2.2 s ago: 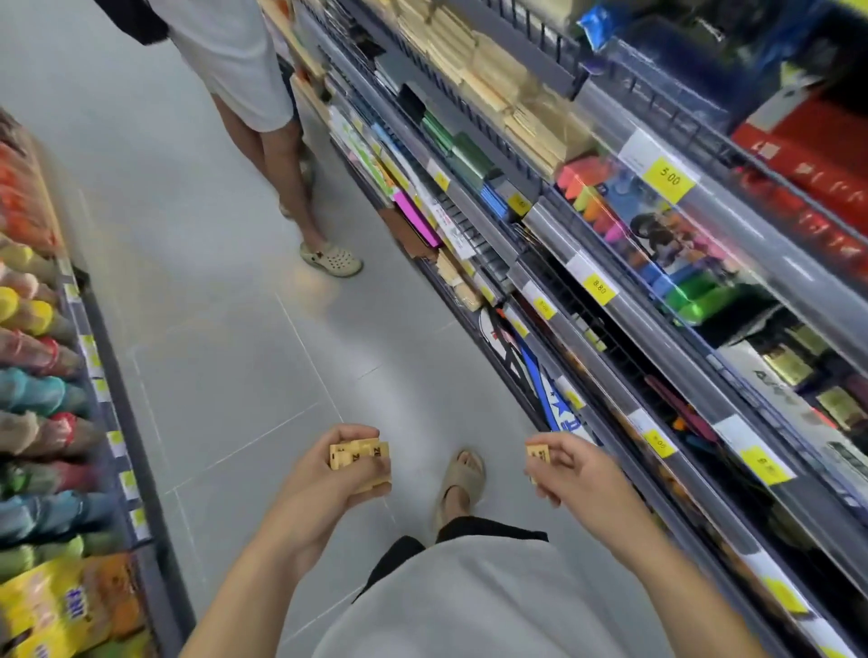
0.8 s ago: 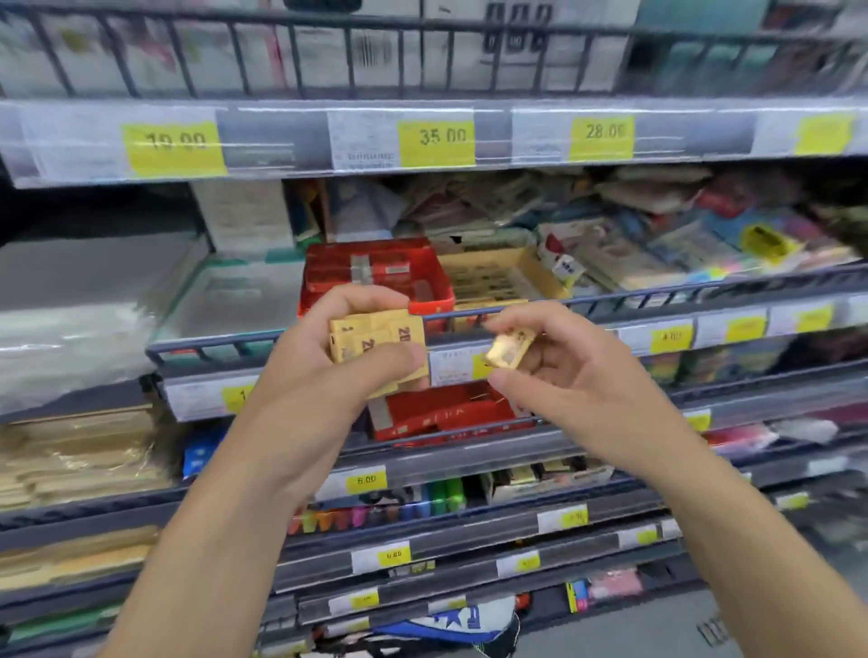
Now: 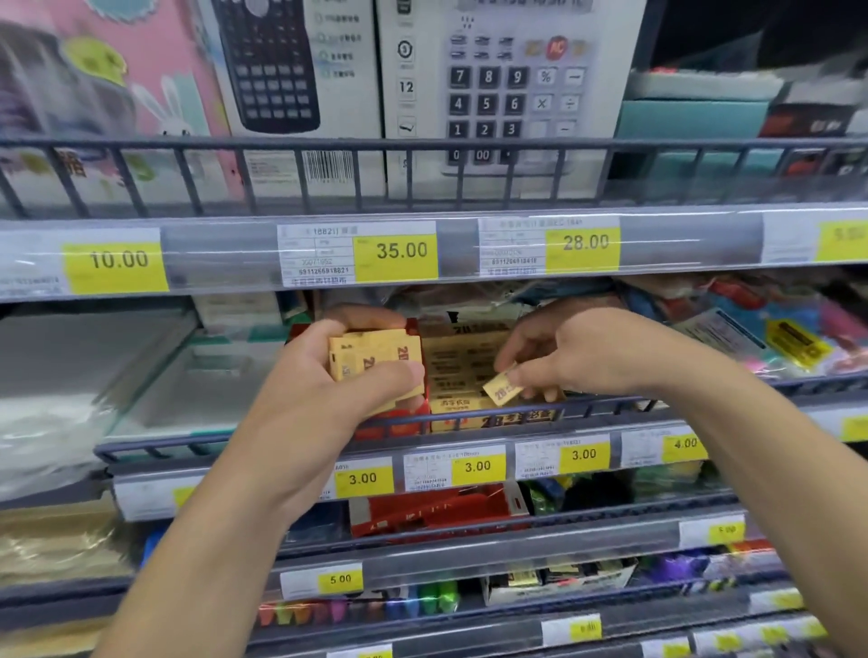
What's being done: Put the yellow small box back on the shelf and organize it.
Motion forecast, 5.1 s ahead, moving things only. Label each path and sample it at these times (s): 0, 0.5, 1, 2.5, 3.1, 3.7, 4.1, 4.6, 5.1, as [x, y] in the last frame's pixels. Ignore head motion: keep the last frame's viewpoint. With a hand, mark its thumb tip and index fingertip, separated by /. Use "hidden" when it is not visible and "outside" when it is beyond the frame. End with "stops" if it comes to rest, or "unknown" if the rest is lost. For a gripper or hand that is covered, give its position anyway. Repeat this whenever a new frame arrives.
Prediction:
small yellow boxed eraser: [503, 388] [504, 400] [506, 402] [515, 338] [519, 343] hidden hidden hidden hidden
stack of yellow boxed erasers: [376, 362] [372, 357] [367, 359] [369, 363] [376, 366] [395, 380] [361, 376] [351, 370] [340, 366]
small yellow boxed eraser: hidden hidden hidden hidden hidden [414, 362] [429, 348] [443, 354] [447, 345]
left hand: [417, 373]/[401, 329] [414, 371]/[399, 322] [407, 367]/[394, 319] [416, 362]/[405, 333] [423, 367]/[411, 337] [440, 371]/[423, 363] [409, 370]/[400, 347] [407, 368]/[392, 350] [400, 367]/[377, 354]
right hand: [504, 374]/[500, 373] [495, 388]/[506, 389] [505, 387]/[509, 393] [511, 353]/[502, 316] [501, 362]/[492, 341] [417, 412]/[390, 339] [417, 390]/[418, 309] [454, 370]/[439, 333] [458, 343]/[453, 331]

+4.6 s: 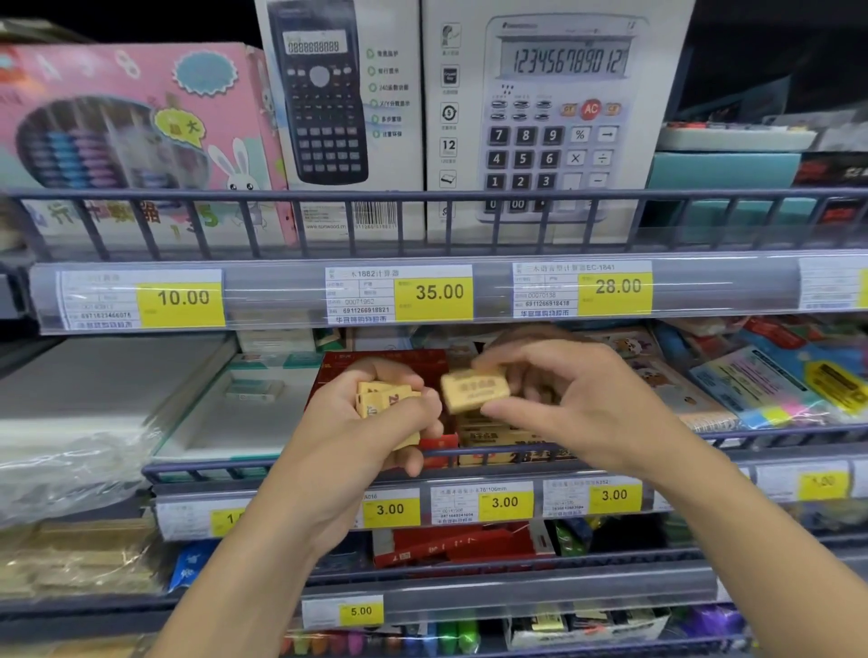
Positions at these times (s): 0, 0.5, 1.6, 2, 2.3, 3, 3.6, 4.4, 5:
stack of yellow boxed erasers: [387, 404] [377, 400] [402, 407] [407, 425] [396, 421] [406, 414] [415, 408] [392, 408] [390, 405]
small yellow boxed eraser: hidden hidden hidden [458, 410] [529, 382] [555, 394] hidden hidden hidden
small yellow boxed eraser: hidden hidden hidden hidden hidden hidden [455, 414] [476, 388] [563, 427]
left hand: [440, 404]/[426, 386] [434, 403]/[411, 389] [485, 416]/[441, 401] [468, 409]/[450, 407] [437, 410]/[430, 391] [433, 416]/[430, 390] [460, 410]/[459, 389] [445, 400]/[439, 382] [425, 403]/[423, 380]
right hand: [486, 407]/[472, 369] [485, 375]/[481, 363] [427, 444]/[411, 382] [461, 436]/[439, 372] [533, 402]/[526, 374] [540, 420]/[533, 397] [528, 388]/[503, 368] [491, 408]/[476, 374] [557, 414]/[566, 412]

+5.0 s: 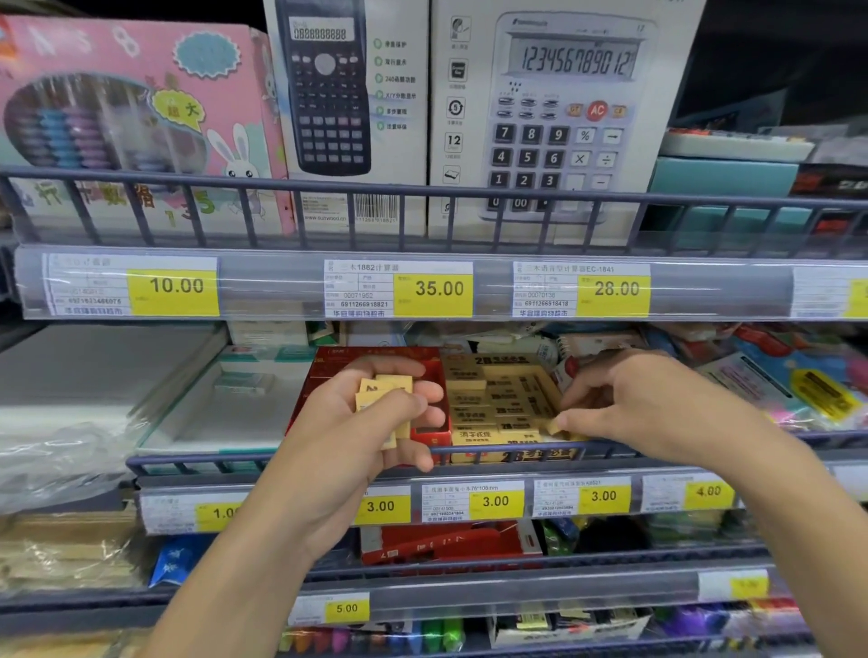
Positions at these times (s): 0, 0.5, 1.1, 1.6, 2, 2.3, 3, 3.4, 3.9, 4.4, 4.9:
stack of yellow boxed erasers: [384, 402] [389, 404] [395, 404] [408, 418] [395, 423] [403, 421] [382, 400] [368, 397] [368, 395] [373, 396] [378, 397]
small yellow boxed eraser: hidden hidden hidden [449, 415] [473, 404] [464, 396] [472, 371] [479, 382] [469, 387] [469, 390] [470, 394]
small yellow boxed eraser: hidden hidden hidden hidden hidden hidden hidden hidden [402, 406] [432, 410] [444, 386]
left hand: [420, 400]/[418, 377] [423, 402]/[423, 378] [427, 408]/[429, 379] [450, 426]/[458, 395] [451, 413]/[466, 400] [462, 427]/[462, 416] [424, 378]/[424, 391] [397, 395]/[395, 374] [403, 374]/[415, 391] [416, 365]/[440, 400] [411, 380]/[433, 394]
right hand: [551, 415]/[559, 412] [532, 422]/[554, 421] [575, 420]/[538, 436] [483, 423]/[451, 377] [494, 409]/[465, 368] [485, 391]/[473, 369] [480, 388]/[466, 351] [482, 383]/[472, 359] [466, 398]/[458, 375] [445, 401]/[430, 378] [483, 374]/[473, 358]

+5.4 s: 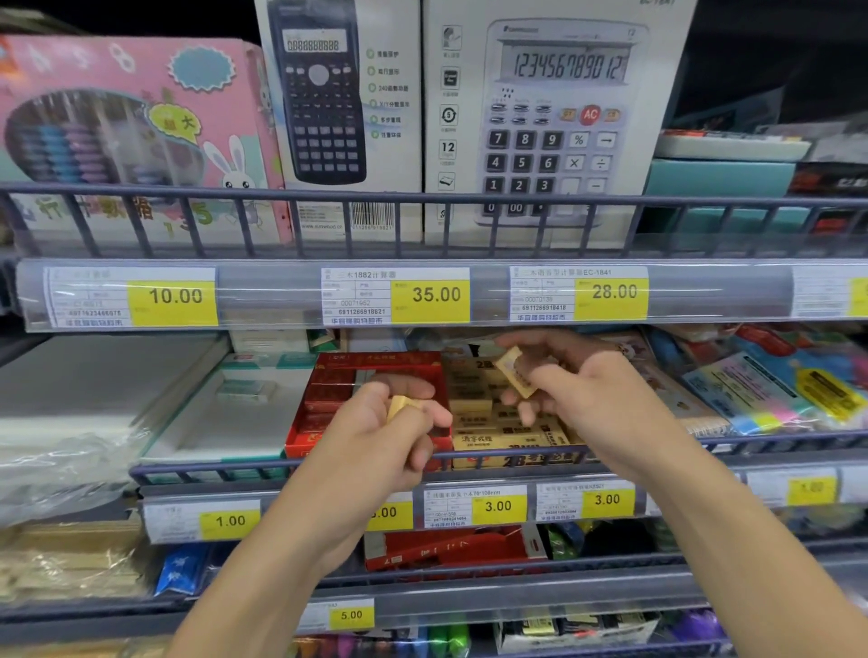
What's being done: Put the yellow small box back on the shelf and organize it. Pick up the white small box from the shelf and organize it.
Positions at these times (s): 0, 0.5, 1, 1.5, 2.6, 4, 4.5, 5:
stack of yellow boxed erasers: [401, 408] [397, 395] [395, 395] [436, 407] [509, 388] hidden hidden hidden
small yellow boxed eraser: [515, 370] [510, 381] [502, 385] hidden hidden hidden hidden hidden
left hand: [422, 413]/[434, 404] [421, 386]/[442, 383] [424, 386]/[429, 378] [434, 389]/[426, 377] [447, 461]/[433, 439] outside outside outside
right hand: [519, 360]/[498, 346] [507, 380]/[499, 360] [504, 377]/[497, 375] [487, 403]/[473, 373] [509, 389]/[500, 369] outside outside outside

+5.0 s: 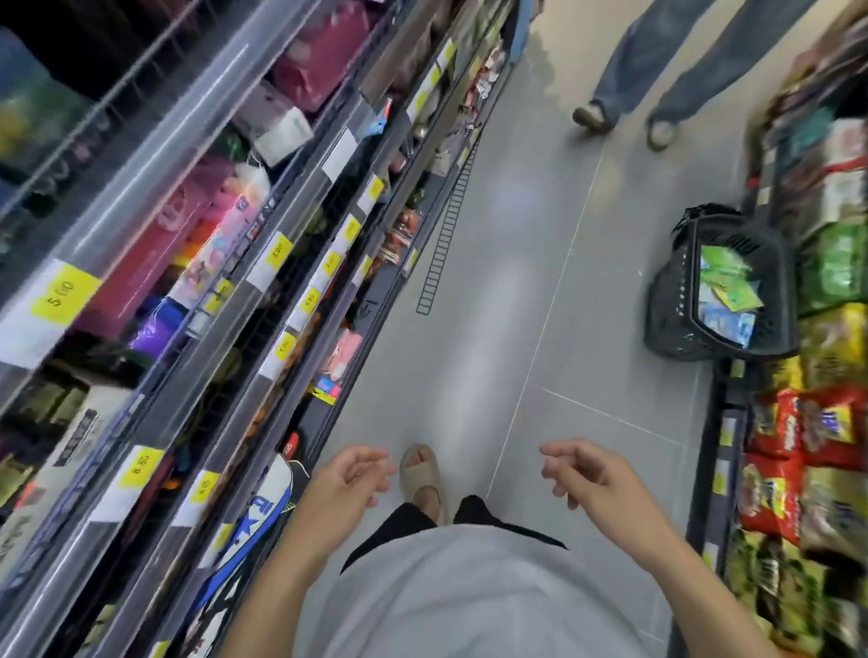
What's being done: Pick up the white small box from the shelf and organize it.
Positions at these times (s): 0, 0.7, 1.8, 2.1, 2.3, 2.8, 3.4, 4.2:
left hand: [375, 469]/[385, 459] [418, 255]/[425, 246] outside outside outside outside outside outside
right hand: [551, 466]/[541, 457] [549, 212]/[542, 209] outside outside outside outside outside outside

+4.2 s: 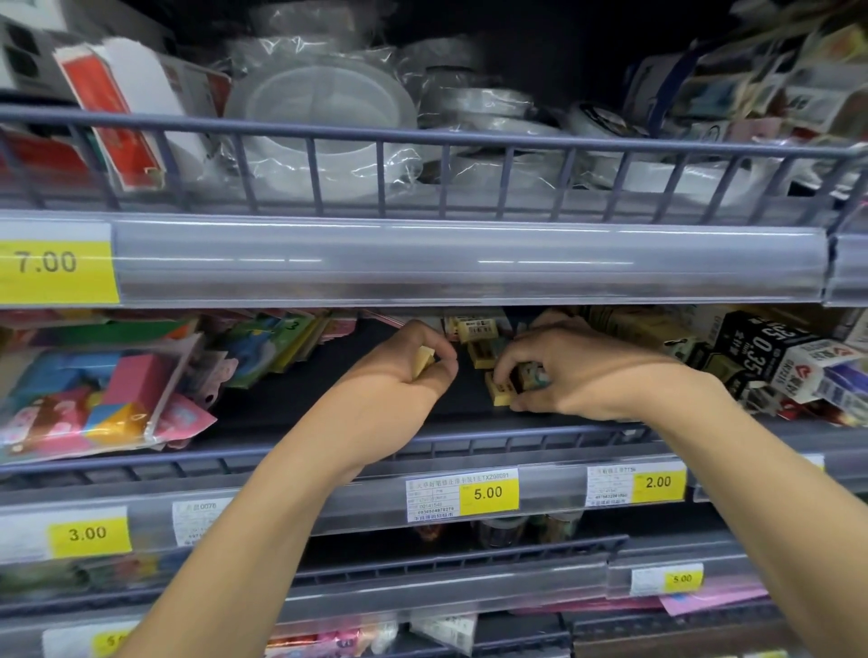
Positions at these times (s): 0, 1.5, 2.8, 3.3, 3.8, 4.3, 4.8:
small yellow boxed eraser: [423, 360] [397, 350] [395, 346] [387, 332] hidden hidden hidden
small yellow boxed eraser: [500, 391] [454, 351] [414, 356] [396, 348] [412, 362] [406, 358] [409, 365]
pair of yellow boxed erasers: hidden hidden [461, 345] [448, 335] [442, 347] [440, 355] [444, 361]
left hand: [451, 353]/[457, 355] [459, 355]/[433, 343] [438, 363]/[431, 345] [466, 348]/[427, 323] [481, 378]/[433, 331] [460, 384]/[440, 352] [465, 389]/[449, 356]
right hand: [502, 403]/[491, 380] [451, 382]/[448, 345] [467, 362]/[450, 342] [454, 349]/[438, 332] [450, 369]/[445, 331] [510, 335]/[502, 323] [535, 384]/[499, 352]

